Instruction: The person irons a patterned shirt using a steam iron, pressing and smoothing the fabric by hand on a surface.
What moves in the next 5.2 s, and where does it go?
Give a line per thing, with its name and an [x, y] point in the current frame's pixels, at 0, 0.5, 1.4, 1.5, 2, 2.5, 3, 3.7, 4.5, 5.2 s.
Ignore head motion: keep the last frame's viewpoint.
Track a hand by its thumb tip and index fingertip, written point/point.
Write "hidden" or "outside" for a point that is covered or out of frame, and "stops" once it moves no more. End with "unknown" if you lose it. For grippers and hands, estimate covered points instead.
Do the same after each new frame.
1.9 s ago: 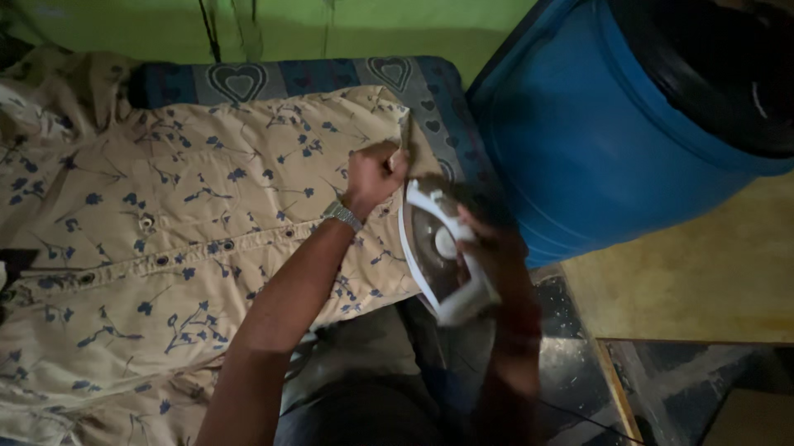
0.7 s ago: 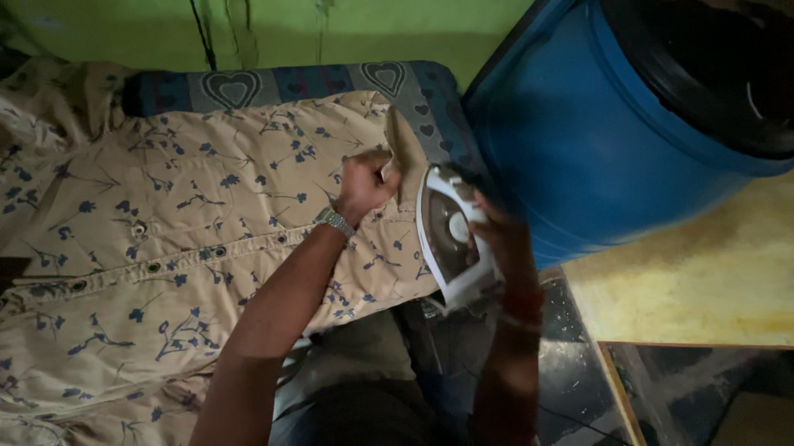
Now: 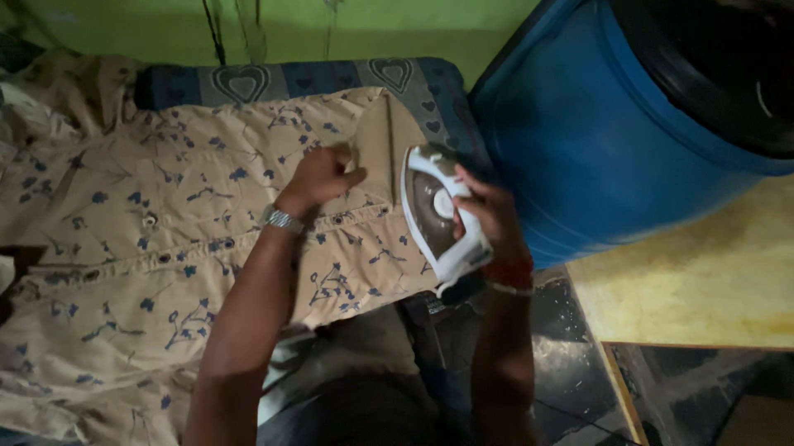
white and grey steam iron: [444, 216] [431, 206] [438, 237] [439, 246] [435, 224] [427, 188] [434, 229] [438, 256] [416, 263] [425, 256]
left hand: [366, 174]/[349, 172] [355, 184]/[343, 173] [356, 179]/[344, 177] [357, 179]/[343, 180] [358, 177]/[347, 177] [363, 170]/[358, 163] [357, 169]/[365, 136] [362, 166]/[364, 164] [361, 155]/[365, 148] [364, 159]/[371, 142]
right hand: [458, 204]/[459, 171] [446, 191]/[445, 161] [452, 226]/[450, 190] [456, 237]/[454, 201] [447, 206]/[448, 173] [437, 168]/[440, 139] [447, 215]/[451, 181] [456, 249]/[453, 212] [430, 272]/[440, 224] [440, 255]/[446, 215]

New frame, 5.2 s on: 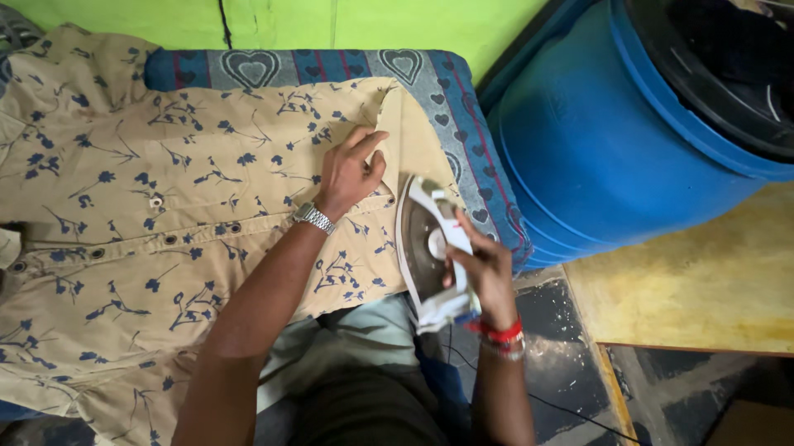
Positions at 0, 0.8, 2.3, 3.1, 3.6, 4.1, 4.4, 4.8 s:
white and grey steam iron: [435, 253] [442, 222] [444, 201] [443, 230] [441, 203] [438, 223] stops
right hand: [451, 252]/[458, 213] [456, 212]/[462, 176] [456, 186]/[460, 153] [457, 219]/[459, 182] [454, 189]/[460, 156] [452, 212]/[459, 177] [450, 227]/[460, 181] [453, 224]/[459, 183]

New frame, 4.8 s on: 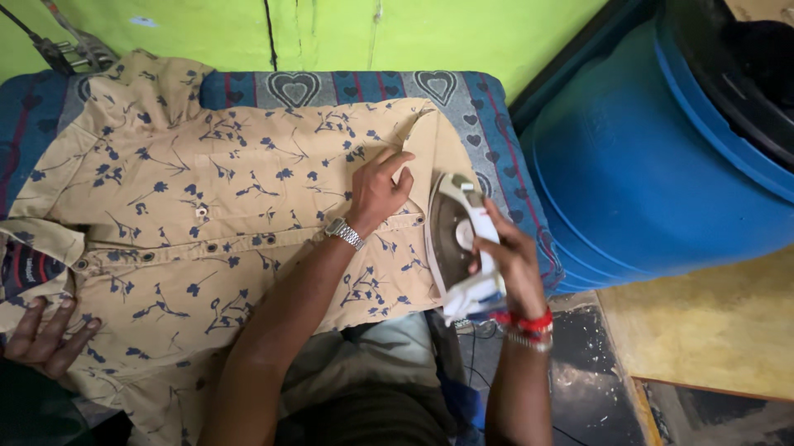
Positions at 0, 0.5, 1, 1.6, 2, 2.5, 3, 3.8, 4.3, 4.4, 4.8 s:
white and grey steam iron: [464, 243] [465, 221] [465, 219] [480, 258] [548, 243] [469, 213] [489, 195] [485, 174] [487, 188] [487, 183] [486, 198]
left hand: [406, 170]/[411, 155] [404, 168]/[409, 155] [405, 167]/[410, 155] [398, 156]/[393, 135] [464, 175]/[458, 142] [418, 133]/[421, 112] [431, 136]/[419, 99] [432, 169]/[426, 124] [403, 163]/[392, 118] [396, 179]/[388, 129] [387, 173]/[382, 137]
right hand: [478, 243]/[485, 201] [477, 212]/[483, 179] [479, 208]/[490, 172] [497, 262]/[515, 223] [562, 254]/[599, 219] [487, 203]/[492, 169] [505, 184]/[507, 155] [500, 158]/[504, 133] [503, 174]/[505, 151] [503, 172]/[510, 146] [501, 188]/[507, 161]

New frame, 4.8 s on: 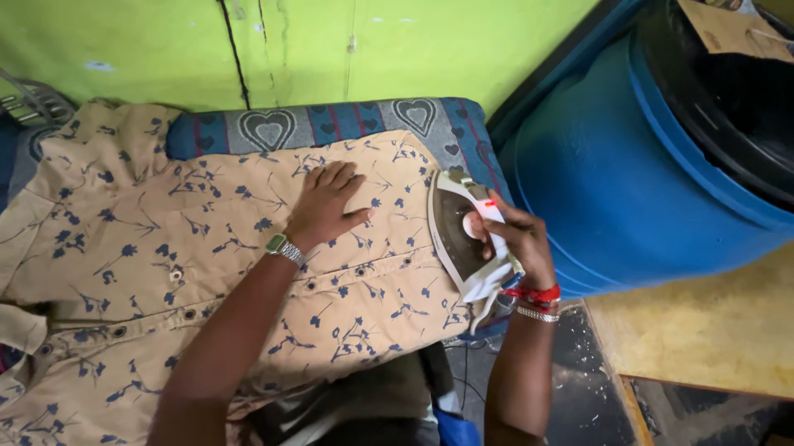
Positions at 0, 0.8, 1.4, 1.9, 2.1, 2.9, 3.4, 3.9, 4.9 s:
white and grey steam iron: [473, 233] [458, 231] [446, 218] [408, 218] [417, 230] [330, 237] [362, 223] [364, 199] [426, 224]
left hand: [370, 214]/[361, 178] [363, 209]/[350, 172] [354, 198]/[346, 169] [304, 194]/[303, 166] [266, 191]/[262, 161] [236, 185]/[235, 158] [235, 186]/[233, 160] [261, 204]/[271, 176] [595, 401]/[638, 399]
right hand: [486, 223]/[489, 193] [476, 221]/[468, 190] [470, 206]/[452, 176] [435, 210]/[410, 179] [446, 219]/[411, 194] [361, 229]/[329, 204] [379, 211]/[365, 178] [374, 185]/[370, 151] [433, 208]/[431, 175]

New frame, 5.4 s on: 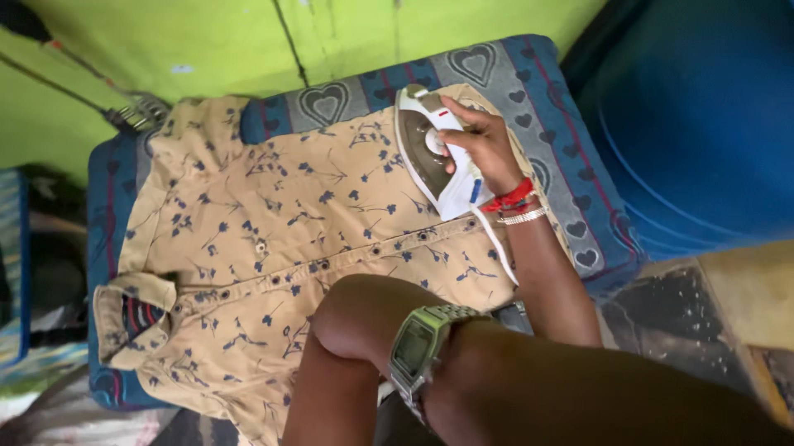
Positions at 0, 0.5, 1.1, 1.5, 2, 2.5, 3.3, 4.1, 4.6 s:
white and grey steam iron: [439, 152] [449, 158] [485, 167] [488, 135] [498, 150] [531, 171] [539, 166] [553, 245] [535, 224]
left hand: [594, 255]/[631, 242] [405, 122]/[412, 98] [422, 147]/[406, 116] [442, 164]/[432, 133] [441, 163]/[434, 144] [445, 163]/[433, 137] [442, 162]/[435, 145] [451, 170]/[430, 148] [461, 190]/[459, 167]
right hand: [443, 139]/[442, 101] [450, 146]/[452, 103] [497, 154]/[497, 115] [499, 112]/[503, 78] [513, 131]/[513, 98] [550, 152]/[552, 120] [559, 152]/[553, 119] [576, 234]/[565, 197] [555, 214]/[555, 177]

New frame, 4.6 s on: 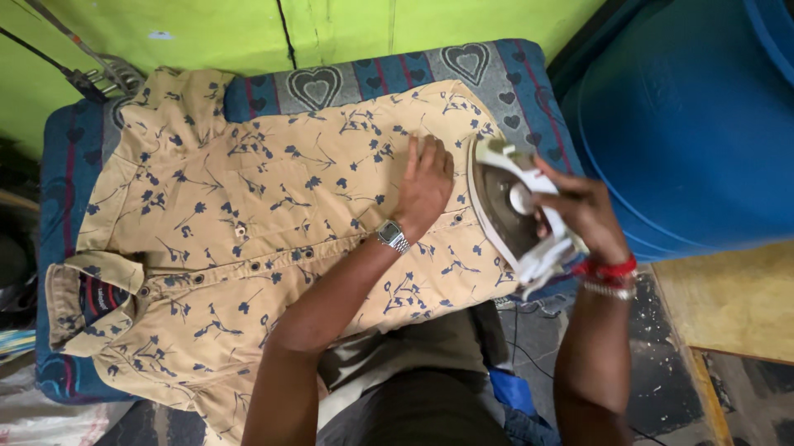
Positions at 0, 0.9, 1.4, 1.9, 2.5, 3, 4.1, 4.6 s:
white and grey steam iron: [519, 211] [515, 229] [518, 234] [499, 195] [529, 183] [552, 249] [459, 124] [440, 180]
left hand: [445, 177]/[444, 153] [441, 188]/[444, 188] [440, 182]/[444, 183] [442, 183]/[443, 171] [443, 209]/[434, 173] [450, 225]/[447, 182] [414, 185]/[391, 150] [313, 171]/[306, 142]
right hand: [538, 200]/[538, 164] [536, 216]/[535, 186] [539, 228]/[537, 192] [518, 182]/[520, 146] [545, 164]/[550, 134] [576, 246]/[575, 210] [469, 101]/[459, 70] [462, 162]/[427, 139]

